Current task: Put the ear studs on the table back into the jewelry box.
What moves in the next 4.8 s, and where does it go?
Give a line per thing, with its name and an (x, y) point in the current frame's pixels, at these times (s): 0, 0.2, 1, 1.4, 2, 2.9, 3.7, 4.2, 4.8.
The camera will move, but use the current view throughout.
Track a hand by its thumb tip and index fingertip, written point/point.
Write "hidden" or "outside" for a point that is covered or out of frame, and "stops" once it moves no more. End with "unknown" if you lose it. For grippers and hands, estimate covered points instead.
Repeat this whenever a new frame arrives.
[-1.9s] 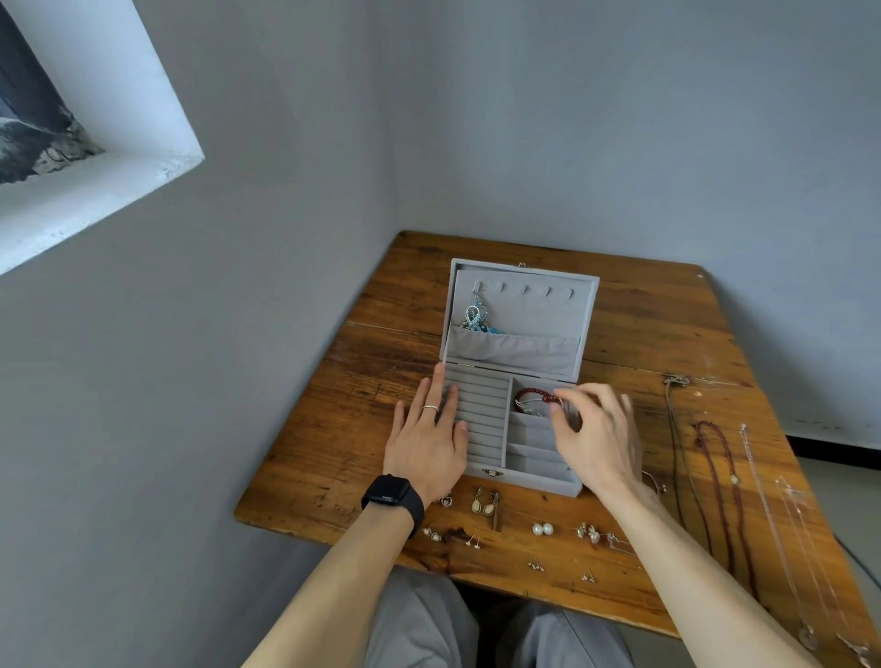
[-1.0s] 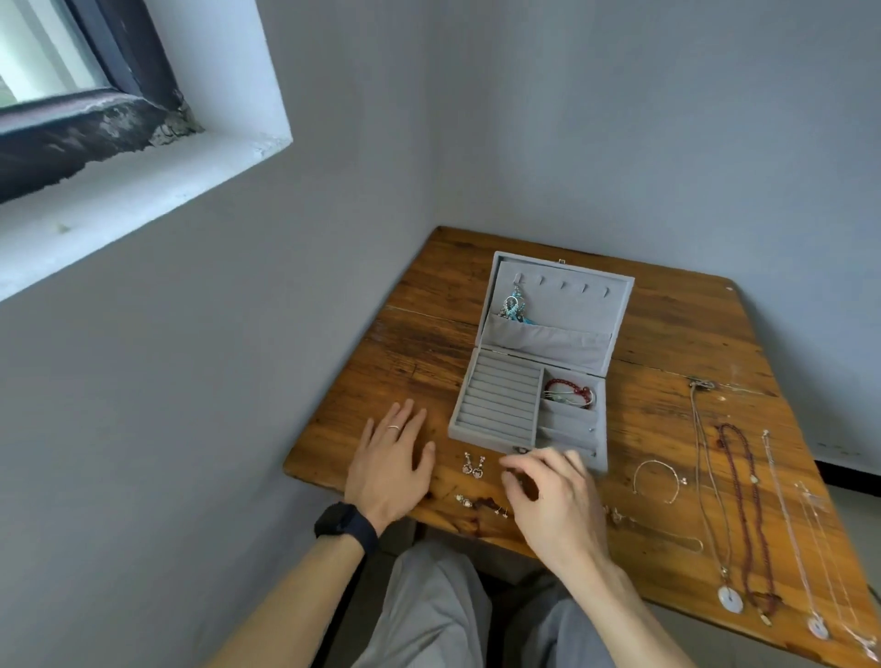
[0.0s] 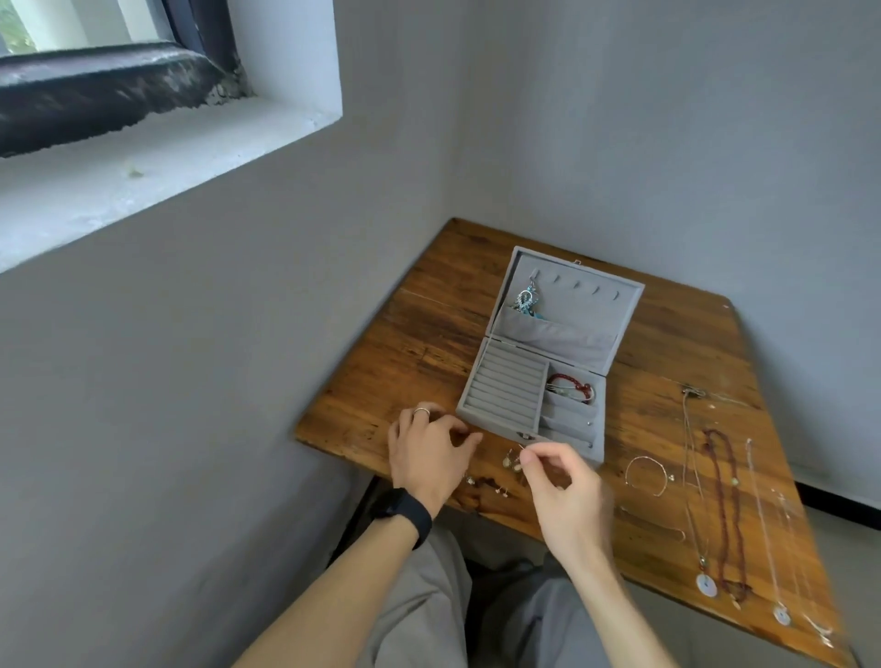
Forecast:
silver dangling earring: (519, 461) (548, 469) (544, 390) (538, 380) (537, 372) (545, 374) stops
silver dangling earring: (468, 445) (466, 444) (438, 400) (443, 408) (443, 409) (535, 376) (538, 371) stops
left hand: (477, 427)/(464, 423) (464, 422)/(462, 425) (430, 394)/(438, 385) (437, 401)/(445, 393) (438, 402)/(446, 393) (528, 372)/(533, 370) (534, 362)/(538, 362) (533, 354)/(535, 359) (514, 367)/(540, 354)
right hand: (524, 458)/(524, 452) (552, 461)/(554, 459) (550, 387)/(548, 380) (548, 370)/(545, 371) (539, 361)/(539, 359) (595, 426)/(593, 401) (594, 420)/(606, 399) stops

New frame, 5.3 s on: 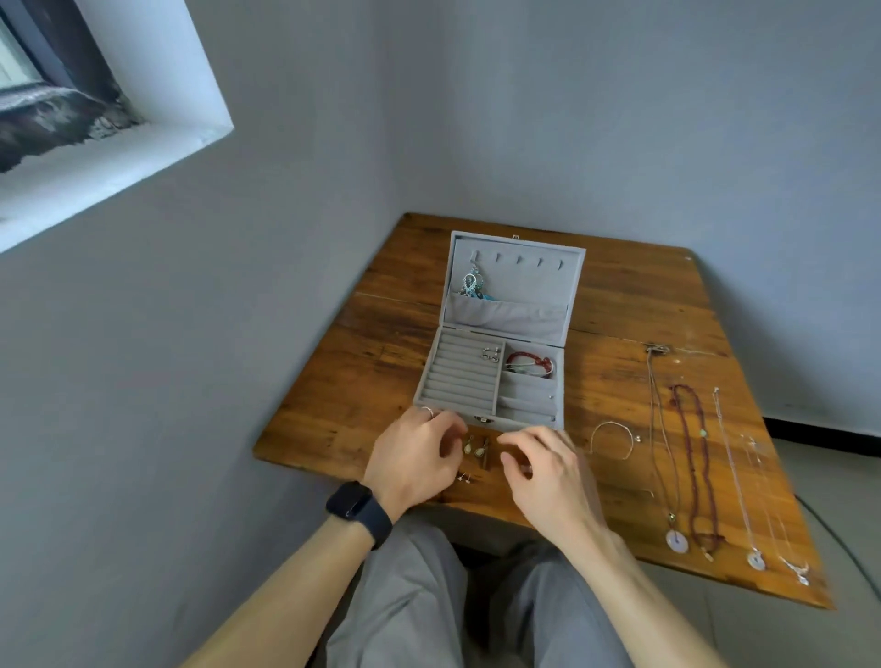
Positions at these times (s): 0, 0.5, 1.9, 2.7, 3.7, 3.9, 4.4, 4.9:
pale oval drop earring: (479, 450) (486, 449) (444, 348) stops
pale oval drop earring: (467, 448) hidden hidden (383, 403) (427, 388) (451, 374) (452, 351) (451, 348)
left hand: (460, 436)/(465, 422) (466, 419)/(472, 413) (374, 388)/(378, 383) (375, 390)/(379, 385) (420, 381)/(418, 369) (420, 381)/(411, 356) (443, 409)/(417, 366) (443, 409)/(417, 367)
right hand: (505, 457)/(501, 441) (498, 448)/(496, 441) (444, 336)/(441, 338) (454, 345)/(448, 338) (433, 381)/(425, 380) (450, 363)/(444, 363) (456, 342)/(453, 341) (453, 334)/(455, 332)

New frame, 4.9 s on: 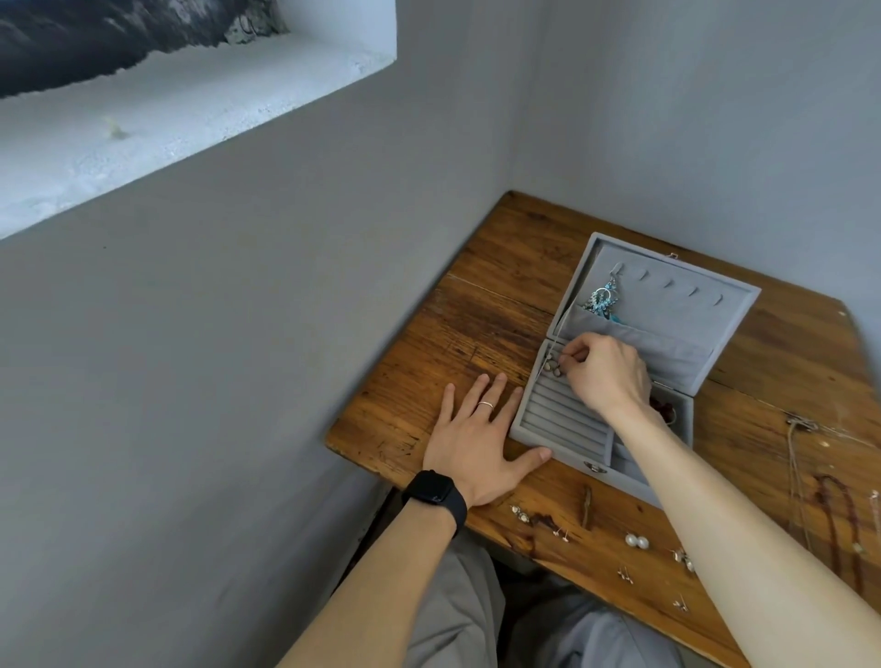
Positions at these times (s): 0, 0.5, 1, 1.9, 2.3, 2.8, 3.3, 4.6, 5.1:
small pearl ear stud: (524, 518) (524, 518) (524, 518) (586, 475) (610, 411) stops
small pearl ear stud: (516, 511) (516, 511) (516, 511) hidden hidden hidden hidden (594, 405) (600, 409)
left hand: (548, 444)/(516, 382) (546, 445)/(515, 382) (520, 447)/(510, 400) (473, 437)/(472, 435) (460, 431)/(459, 430) (462, 432)/(464, 429) (476, 414)/(479, 408) (605, 400)/(600, 401) (590, 412)/(607, 398)
right hand: (565, 353)/(565, 350) (569, 352)/(564, 348) (573, 501)/(571, 478) (589, 480)/(586, 473) (616, 413)/(608, 412) (611, 405)/(607, 394) (648, 441)/(652, 421) (642, 459)/(643, 437) (640, 464)/(639, 438)

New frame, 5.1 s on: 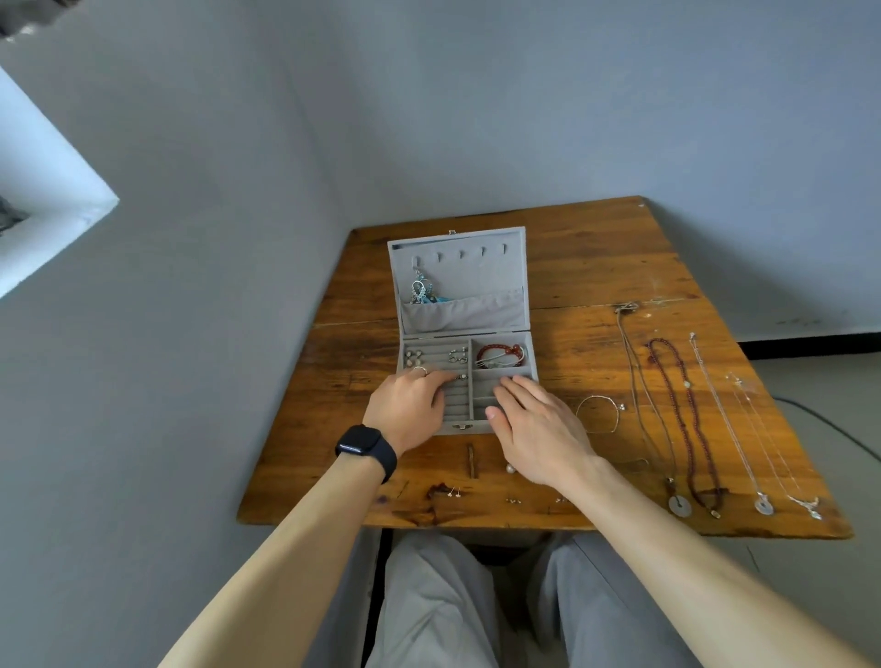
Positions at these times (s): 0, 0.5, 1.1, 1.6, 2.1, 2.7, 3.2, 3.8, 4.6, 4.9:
large white pearl ear stud: hidden hidden (521, 460) (488, 415) (441, 369) stops
large white pearl ear stud: (511, 468) (511, 468) (426, 440) (360, 418) (354, 423) (352, 422) (423, 373) (434, 376) stops
left hand: (440, 384)/(454, 365) (431, 449)/(444, 432) (509, 454)/(510, 443) (361, 419)/(358, 409) (350, 427)/(350, 417) (347, 424)/(348, 413) (416, 366)/(420, 356) (425, 371)/(431, 358) (435, 389)/(447, 365) (502, 436)/(507, 407)
right hand: (492, 405)/(497, 383) (517, 447)/(512, 423) (524, 469)/(521, 454) (487, 422)/(484, 413) (441, 373)/(439, 365) (436, 372)/(433, 357) (496, 415)/(494, 409) (498, 420)/(494, 401) (550, 390)/(540, 357) (598, 436)/(589, 409)

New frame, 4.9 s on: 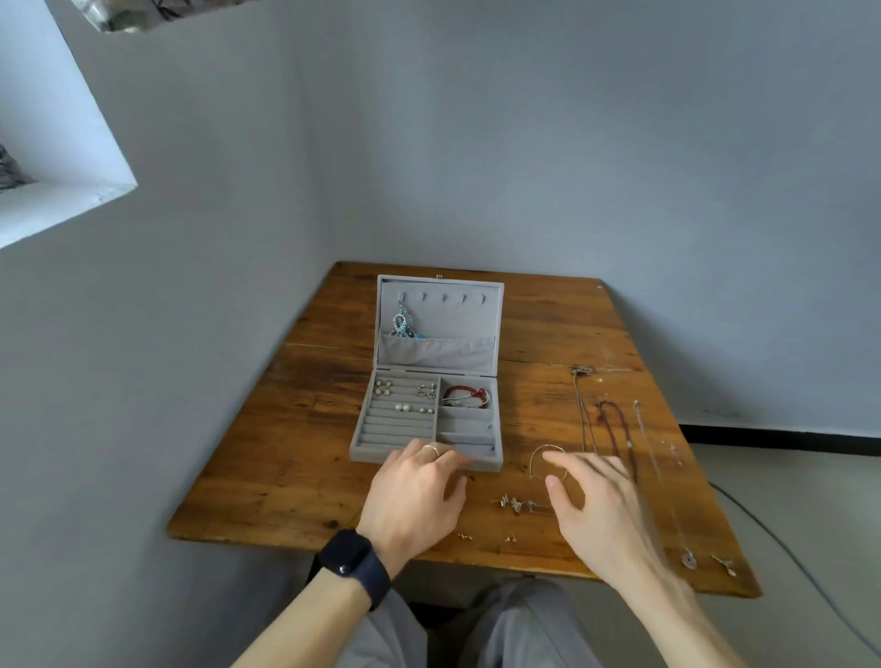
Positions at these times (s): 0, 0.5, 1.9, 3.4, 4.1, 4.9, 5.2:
ornate silver ear stud: (518, 505) hidden (383, 403) stops
ornate silver ear stud: (505, 501) hidden (310, 442) (345, 414) (375, 403) (382, 405) (375, 405)
left hand: (464, 468)/(472, 442) (506, 486)/(506, 478) (308, 446)/(308, 435) (336, 419)/(342, 409) (371, 395)/(376, 394) (374, 416)/(387, 398) (361, 456)/(374, 427)
right hand: (552, 479)/(545, 454) (519, 502)/(522, 482) (379, 404)/(380, 402) (427, 408)/(429, 396) (461, 466)/(469, 426) (467, 468)/(471, 426) (461, 487)/(464, 446)

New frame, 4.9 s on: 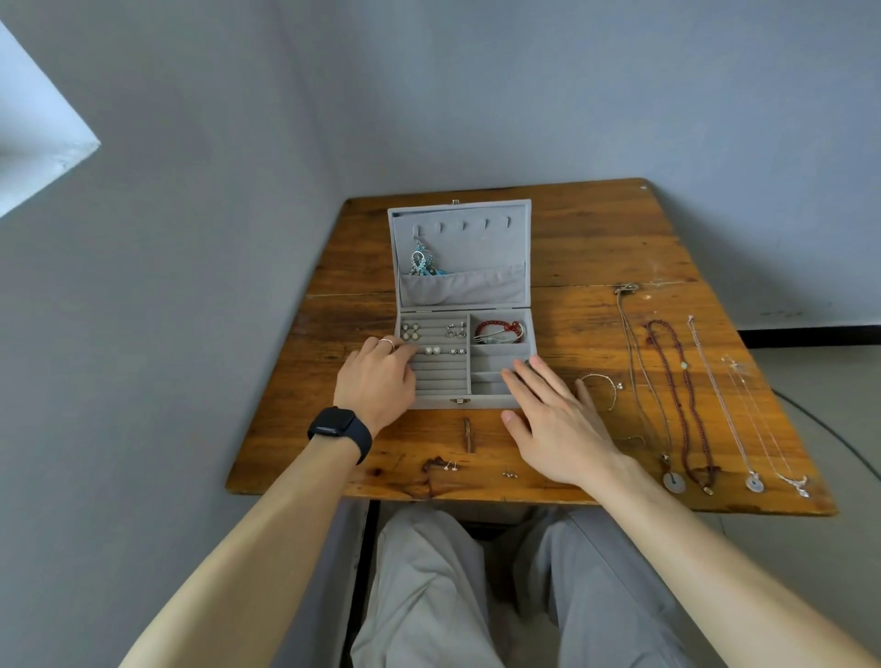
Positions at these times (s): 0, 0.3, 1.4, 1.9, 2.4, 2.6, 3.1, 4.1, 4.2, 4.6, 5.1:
tiny silver ear stud: (454, 467) (454, 467) (479, 462) (468, 375) (459, 374) (460, 376) (458, 368) (461, 378) stops
tiny silver ear stud: (446, 467) (446, 467) (447, 466) hidden hidden hidden hidden (451, 377) stops
left hand: (404, 363)/(415, 342) (395, 405)/(405, 374) (441, 466)/(441, 450) (435, 465)/(436, 466) (432, 465)/(436, 467) (432, 464)/(436, 466) (434, 466)/(435, 466) (446, 368)/(447, 377) (446, 368)/(447, 377) (454, 371)/(444, 367) (437, 372)/(447, 374)
right hand: (506, 406)/(507, 362) (501, 427)/(501, 385) (488, 467)/(482, 457) (475, 376)/(469, 374) (464, 371)/(459, 374) (462, 369)/(459, 372) (459, 371)/(454, 366) (493, 420)/(498, 385) (494, 420)/(499, 385) (496, 418)/(504, 365) (497, 418)/(503, 366)

